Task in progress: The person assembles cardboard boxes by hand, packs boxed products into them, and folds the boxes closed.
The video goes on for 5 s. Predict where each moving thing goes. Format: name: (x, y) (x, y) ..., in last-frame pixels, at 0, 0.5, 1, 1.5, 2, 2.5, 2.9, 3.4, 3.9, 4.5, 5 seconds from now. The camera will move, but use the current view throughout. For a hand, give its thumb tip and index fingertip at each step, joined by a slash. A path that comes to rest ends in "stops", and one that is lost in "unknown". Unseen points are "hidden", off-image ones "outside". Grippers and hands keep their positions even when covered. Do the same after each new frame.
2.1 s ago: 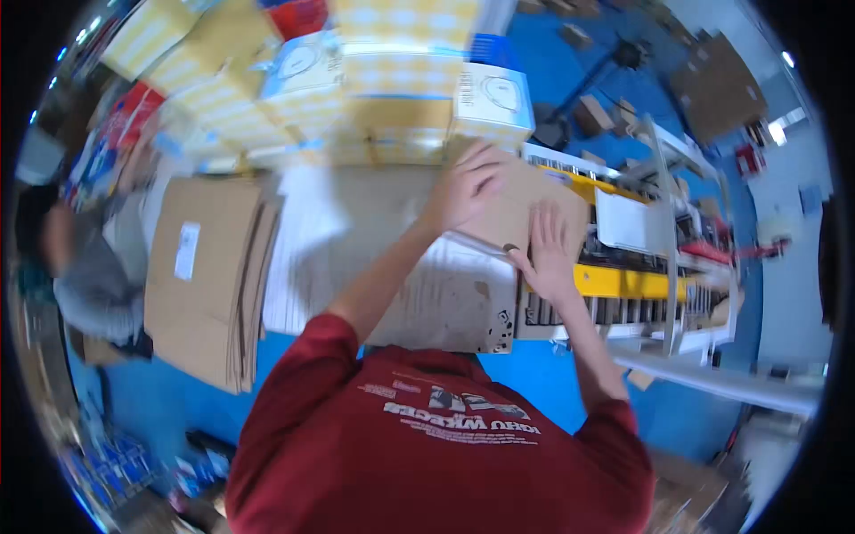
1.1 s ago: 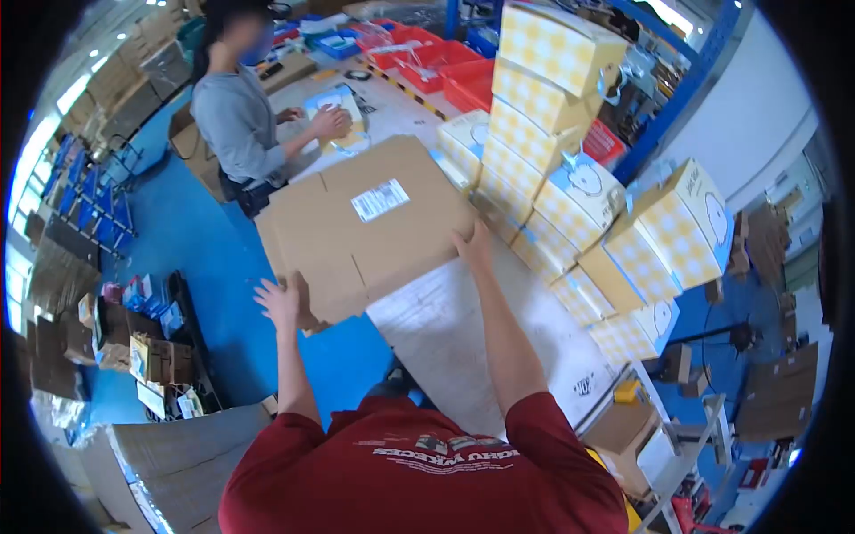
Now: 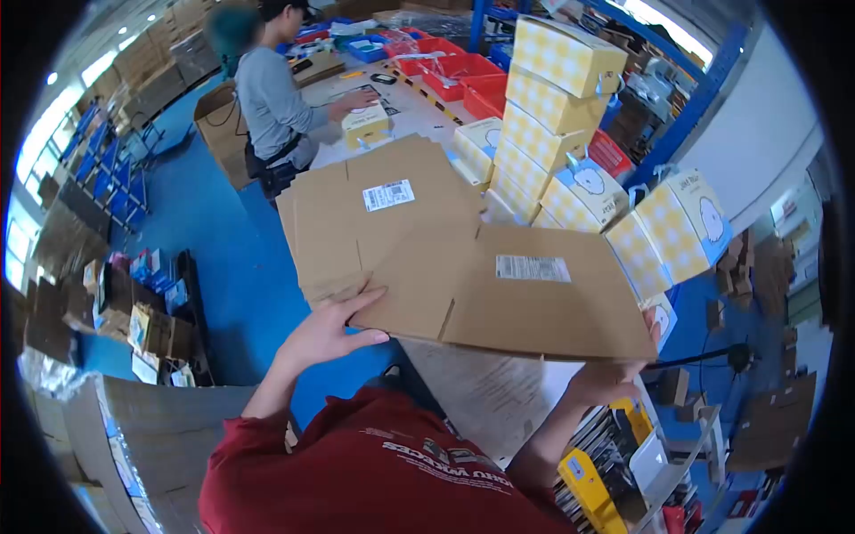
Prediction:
brown cardboard box: (494, 294) (527, 372) (535, 382) (533, 391) (514, 381) (551, 355) (557, 353) (567, 367) (553, 350) (621, 417) (623, 434)
yellow checkered gift box: (659, 320) (659, 320) (659, 320) (659, 320) (659, 320) (659, 320) (641, 338) (569, 367) (544, 344) hidden hidden
left hand: (379, 334)/(377, 285) (483, 326)/(466, 323) (518, 373)/(520, 331) (479, 334)/(487, 330) (464, 336)/(467, 323) (504, 336)/(513, 299) (509, 328)/(516, 292) (533, 313)/(536, 297) (523, 322)/(543, 306) (613, 385)/(625, 380) (305, 247)/(275, 245)
right hand: (645, 375)/(659, 325) (622, 401)/(630, 386) (595, 416)/(596, 407) (584, 447)/(587, 427) (571, 380)/(567, 383) (691, 350)/(680, 349) (655, 362)/(647, 356) (576, 423)/(593, 395) (562, 361)/(577, 337) (605, 419)/(634, 412) (480, 248)/(497, 237)

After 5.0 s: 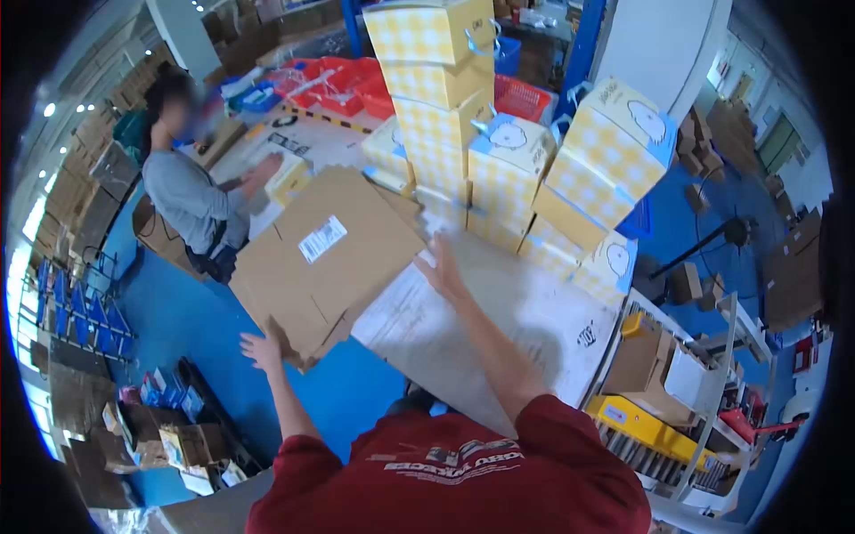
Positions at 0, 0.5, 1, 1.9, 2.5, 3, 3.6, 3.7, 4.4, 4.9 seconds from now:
brown cardboard box: (327, 260) (421, 306) (511, 365) (534, 355) (517, 342) (519, 344) (532, 340) (532, 341) (557, 354) (564, 343)
yellow checkered gift box: (607, 266) (607, 266) (607, 266) (607, 266) (607, 266) (612, 275) (579, 347) (544, 359) (559, 341) hidden
left hand: (270, 319)/(245, 329) (286, 373)/(274, 336) (474, 353)/(468, 338) (445, 331)/(450, 317) (466, 317)/(478, 286) (469, 320)/(474, 285) (474, 324)/(489, 296) (477, 327)/(493, 303) (525, 335)/(530, 297) (520, 334)/(527, 309)
right hand: (424, 253)/(437, 235) (520, 332)/(567, 307) (581, 374)/(592, 357) (619, 353)/(611, 338) (653, 268)/(639, 263) (633, 283)/(636, 287) (569, 400)/(604, 340) (536, 402)/(556, 350) (568, 348)/(577, 325) (564, 352)/(574, 326)

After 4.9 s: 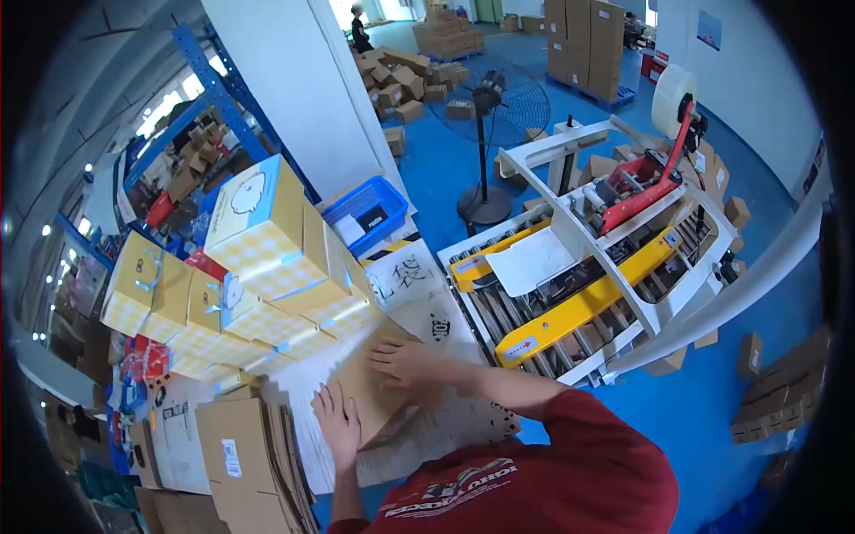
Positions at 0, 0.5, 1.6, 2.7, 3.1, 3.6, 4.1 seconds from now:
brown cardboard box: (381, 380) (408, 370) (450, 332) (499, 321) hidden hidden hidden
brown cardboard box: (240, 465) (240, 465) (240, 465) (234, 474) (251, 467) (330, 435) (360, 434)
left hand: (354, 405)/(339, 386) (369, 379)/(361, 360) (415, 348)/(412, 331) (276, 526)/outside outside/(250, 533) (271, 442)/(272, 437) (307, 436)/(283, 412)
right hand: (386, 387)/(373, 363) (536, 245)/(533, 239) (578, 481)/(582, 477) (255, 407)/(256, 403) (288, 436)/(291, 410) (375, 388)/(389, 342) (385, 418)/(375, 398)

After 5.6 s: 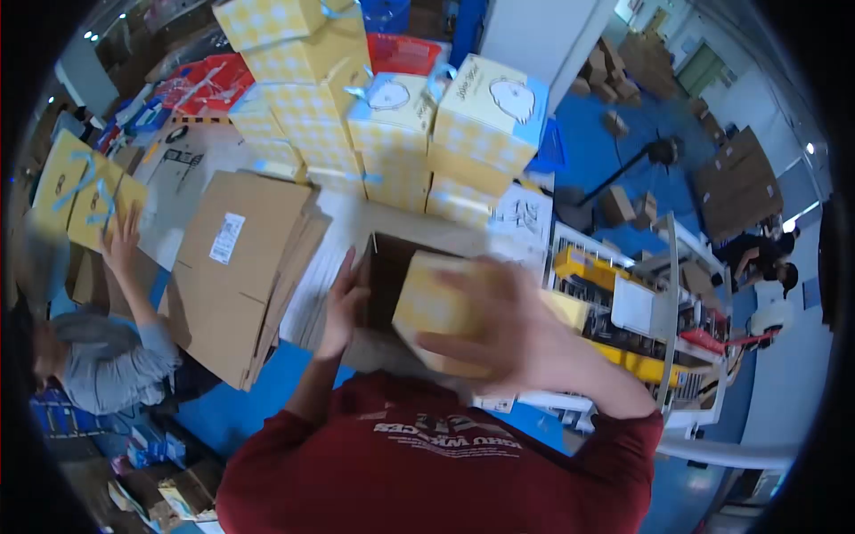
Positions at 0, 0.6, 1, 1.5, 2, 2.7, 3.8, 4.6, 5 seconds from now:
brown cardboard box: (401, 300) (428, 328) (532, 299) (565, 309) (565, 309) hidden hidden hidden hidden
brown cardboard box: (238, 270) (238, 270) (238, 270) (230, 279) (302, 320) (483, 357) (442, 327) (442, 305) (471, 346)
yellow checkered gift box: (490, 113) (490, 113) (490, 113) (490, 113) (490, 113) (490, 113) (490, 113) (497, 323) (472, 350)
left hand: (364, 292)/(361, 253) (370, 320)/(370, 293) (492, 277)/(497, 262) (261, 305)/(237, 292) (245, 426)/(213, 396) (377, 302)/(372, 274) (372, 328)/(374, 301) (374, 297)/(375, 259) (428, 369)/(426, 327)
right hand: (473, 372)/(445, 312) (418, 341)/(426, 309) (531, 302)/(546, 269) (369, 241)/(372, 220) (386, 287)/(381, 268) (498, 346)/(502, 331) (512, 259)/(503, 259) (466, 359)/(457, 306) (512, 323)/(515, 328)

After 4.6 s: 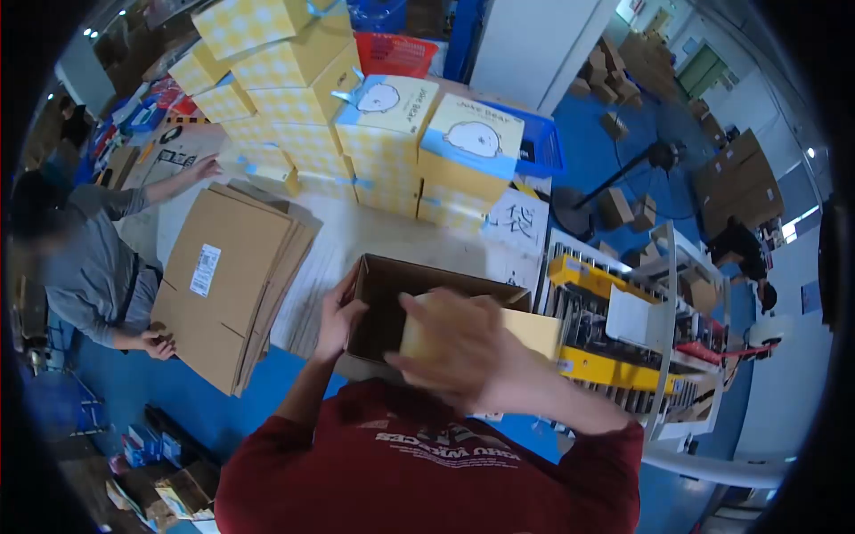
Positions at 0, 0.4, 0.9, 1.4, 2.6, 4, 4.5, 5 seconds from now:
brown cardboard box: (427, 320) (453, 362) (441, 374) (535, 302) hidden hidden hidden hidden
brown cardboard box: (220, 287) (220, 287) (220, 287) (220, 287) (426, 384) (409, 349) (428, 318) (455, 347)
yellow checkered gift box: (481, 344) (459, 365) hidden hidden hidden hidden hidden hidden
yellow checkered gift box: (470, 144) (470, 144) (470, 144) (470, 144) (470, 144) (470, 144) (518, 235) (468, 362)
left hand: (359, 308)/(361, 269) (413, 383)/(412, 340) (390, 348)/(396, 327) (529, 305)/(539, 288) (287, 368)/(291, 341) (336, 316)/(321, 275) (352, 296)/(347, 262) (415, 363)/(416, 337)
right hand: (447, 381)/(438, 328) (501, 337)/(504, 342) (432, 395)/(443, 351) (556, 306)/(575, 284) (558, 400)/(612, 312) (527, 174)/(524, 172) (556, 273)/(580, 231) (482, 350)/(474, 345)

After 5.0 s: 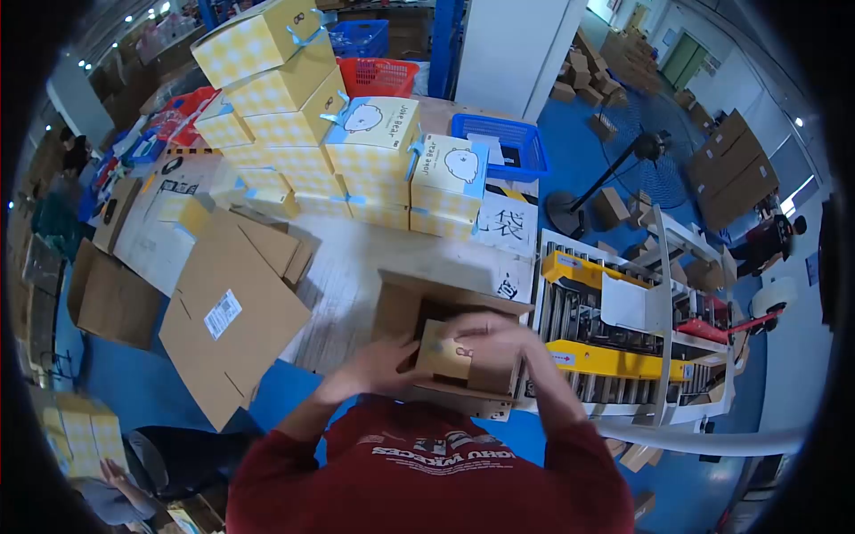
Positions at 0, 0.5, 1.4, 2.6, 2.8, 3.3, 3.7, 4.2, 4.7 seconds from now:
brown cardboard box: (448, 340) (449, 329) (528, 286) hidden hidden hidden hidden hidden hidden
brown cardboard box: (230, 318) (230, 318) (230, 318) (334, 314) (398, 331) (401, 330) (400, 356) (444, 316) (403, 290)
left hand: (410, 358)/(410, 334) (409, 331)/(418, 299) (484, 297)/(490, 272) (234, 392)/(225, 359) (301, 346)/(282, 340) (388, 370)/(376, 340) (332, 296)/(324, 278) (333, 329)/(346, 300) (334, 272)/(332, 263)
right hand: (474, 341)/(466, 337) (456, 379)/(478, 323) (535, 305)/(543, 270) (478, 293)/(493, 238) (488, 296)/(499, 261) (459, 307)/(468, 287) (465, 414)/(455, 383) (511, 293)/(502, 280) (499, 211)/(500, 217)

